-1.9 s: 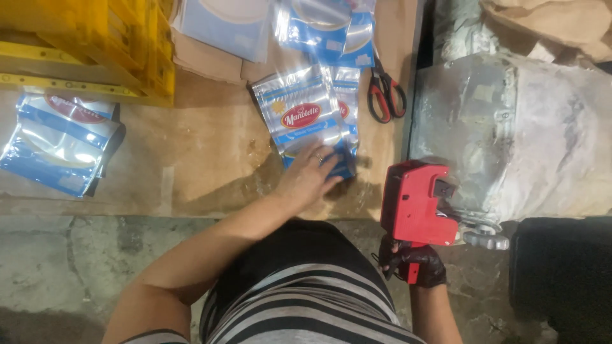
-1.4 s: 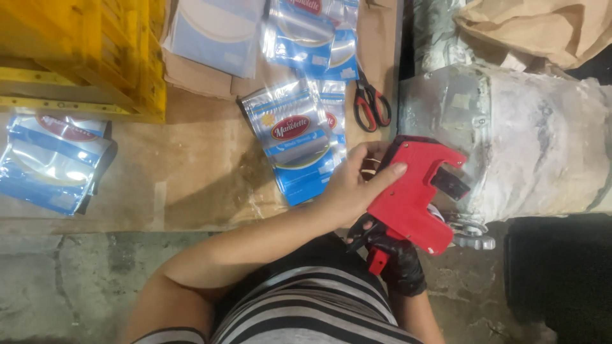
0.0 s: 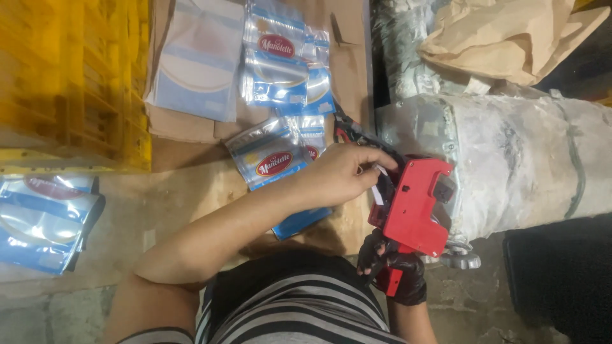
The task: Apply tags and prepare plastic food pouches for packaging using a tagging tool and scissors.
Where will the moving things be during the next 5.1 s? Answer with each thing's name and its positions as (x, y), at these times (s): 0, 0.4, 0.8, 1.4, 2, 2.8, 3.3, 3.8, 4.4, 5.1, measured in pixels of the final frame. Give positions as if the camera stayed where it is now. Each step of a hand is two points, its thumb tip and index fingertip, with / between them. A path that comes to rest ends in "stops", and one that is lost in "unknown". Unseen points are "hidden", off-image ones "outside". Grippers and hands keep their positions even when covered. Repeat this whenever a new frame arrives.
red label gun: (411, 210) (414, 209) (415, 209) (422, 214) (423, 213) (428, 217) (433, 219) (436, 220) (448, 230) (379, 237)
left hand: (377, 174)/(393, 165) (387, 178)/(393, 170) (383, 163)/(388, 157) (369, 230)/(400, 184) (403, 182)/(410, 149) (390, 201)/(400, 182) (379, 227)/(393, 210) (384, 238)/(394, 208) (376, 215)/(387, 187) (321, 211)/(320, 185)
right hand: (396, 261)/(384, 214) (397, 258)/(382, 227) (399, 262)/(383, 227) (400, 266)/(385, 247) (405, 267)/(391, 255) (397, 266)/(385, 247) (401, 270)/(390, 251) (406, 301)/(396, 264) (363, 329)/(363, 299) (357, 284)/(350, 250)

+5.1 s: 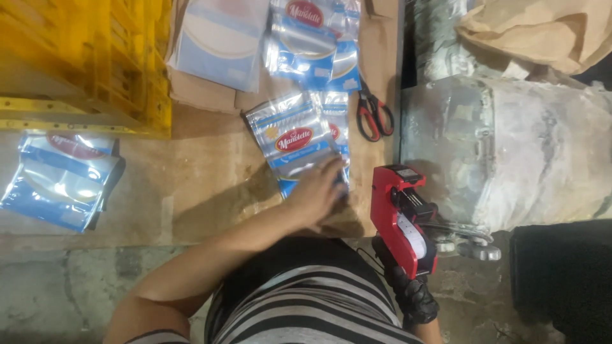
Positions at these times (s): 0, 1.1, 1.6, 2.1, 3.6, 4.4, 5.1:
red label gun: (403, 220) (370, 216) (371, 214) (389, 226) (350, 210) (389, 222) (375, 220)
left hand: (343, 189)/(344, 162) (299, 189)/(308, 164) (310, 198)/(308, 171) (313, 200)/(309, 170) (303, 185)/(305, 178) (315, 199)/(313, 182) (313, 183)/(308, 183)
right hand: (375, 264)/(372, 230) (359, 245)/(365, 221) (361, 242)/(370, 216) (387, 256)/(383, 246) (348, 240)/(358, 212) (382, 252)/(385, 248) (362, 249)/(367, 233)

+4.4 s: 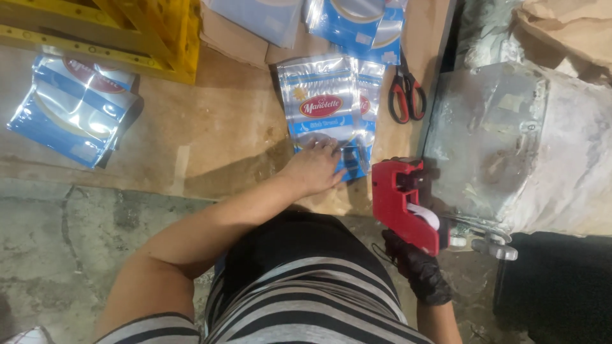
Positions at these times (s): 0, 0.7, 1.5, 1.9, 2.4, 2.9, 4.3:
red label gun: (404, 206) (397, 201) (400, 210) (400, 198) (390, 188) (402, 207) (373, 184)
left hand: (335, 170)/(335, 153) (336, 154)/(331, 152) (330, 164)/(331, 156) (329, 166)/(330, 153) (328, 145)/(336, 132) (324, 164)/(328, 155) (321, 155)/(331, 144)
right hand: (393, 235)/(395, 232) (378, 228)/(386, 213) (382, 235)/(396, 214) (381, 220)/(393, 202) (372, 216)/(394, 188) (389, 235)/(401, 212) (368, 220)/(382, 188)

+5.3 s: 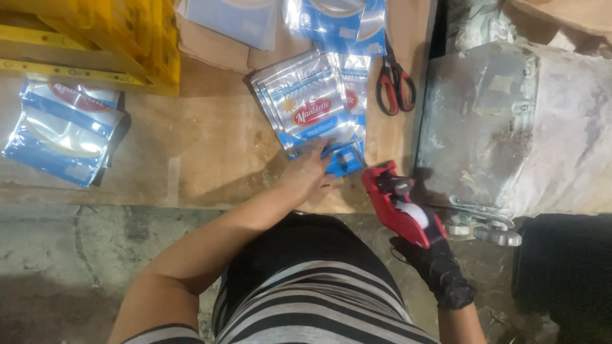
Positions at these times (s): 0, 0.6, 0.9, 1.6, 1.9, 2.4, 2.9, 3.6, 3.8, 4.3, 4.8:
red label gun: (400, 205) (383, 185) (390, 193) (383, 181) (377, 188) (381, 187) (407, 203) (385, 178) (374, 173) (414, 189) (395, 173)
stack of silver and blue pouches: (310, 115) (310, 118) (307, 113) (305, 116) (305, 115) (308, 116) (313, 112) (307, 116) (302, 114) (305, 111) (297, 113)
left hand: (333, 178)/(331, 153) (321, 151)/(332, 135) (323, 164)/(329, 148) (323, 152)/(321, 141) (320, 154)/(330, 144) (320, 160)/(330, 144) (335, 175)/(331, 158) (324, 149)/(323, 142) (320, 143)/(316, 135) (328, 165)/(324, 158) (326, 151)/(316, 147)
right hand: (391, 241)/(400, 211) (371, 213)/(384, 187) (390, 231)/(400, 198) (371, 211)/(380, 186) (378, 224)/(381, 192) (370, 217)/(383, 192) (390, 234)/(401, 212) (374, 207)/(390, 181) (369, 204)/(378, 176) (399, 220)/(407, 205) (379, 202)/(389, 181)

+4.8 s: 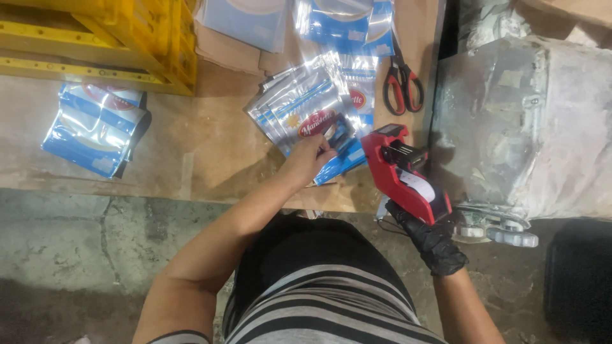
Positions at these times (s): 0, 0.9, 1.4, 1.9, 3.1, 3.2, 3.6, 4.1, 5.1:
red label gun: (404, 175) (412, 182) (407, 179) (400, 186) (414, 189) (415, 190) (406, 180) (404, 190) (395, 182)
left hand: (334, 154)/(325, 151) (337, 166)/(330, 160) (337, 162)/(325, 158) (333, 161)/(338, 148) (329, 168)/(341, 149) (333, 171)/(335, 160) (336, 165)/(325, 159) (337, 166)/(344, 141) (330, 164)/(337, 147)
right hand: (388, 205)/(398, 183) (393, 207)/(402, 189) (390, 207)/(401, 186) (404, 223)/(404, 191) (402, 223)/(414, 191) (398, 218)/(404, 199) (388, 206)/(397, 187) (412, 228)/(415, 194) (401, 216)/(407, 184)

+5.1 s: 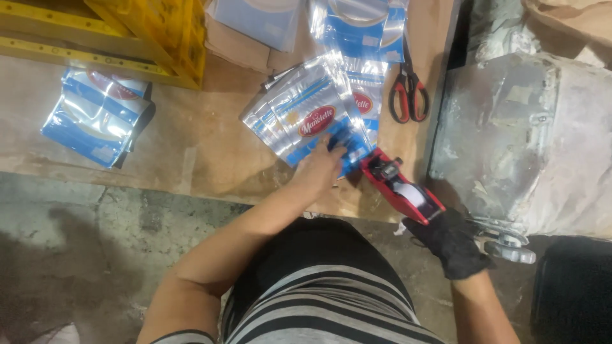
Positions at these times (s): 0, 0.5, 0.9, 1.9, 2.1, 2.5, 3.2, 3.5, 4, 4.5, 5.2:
red label gun: (400, 186) (409, 184) (388, 185) (386, 180) (409, 197) (408, 186) (403, 180) (389, 191) (408, 187) (396, 175) (409, 183)
left hand: (336, 165)/(344, 149) (339, 165)/(328, 160) (338, 148)/(339, 124) (334, 150)/(342, 126) (343, 167)/(349, 144) (342, 162)/(336, 158) (336, 156)/(335, 149) (331, 160)/(341, 146) (341, 159)/(342, 151) (331, 153)/(343, 132) (331, 154)/(346, 133)
right hand: (404, 220)/(412, 188) (391, 210)/(403, 191) (391, 218)/(399, 189) (386, 213)/(399, 183) (404, 234)/(415, 200) (391, 211)/(402, 192) (387, 205)/(397, 182) (390, 224)/(401, 196) (394, 212)/(402, 191) (385, 204)/(397, 180) (395, 211)/(407, 187)

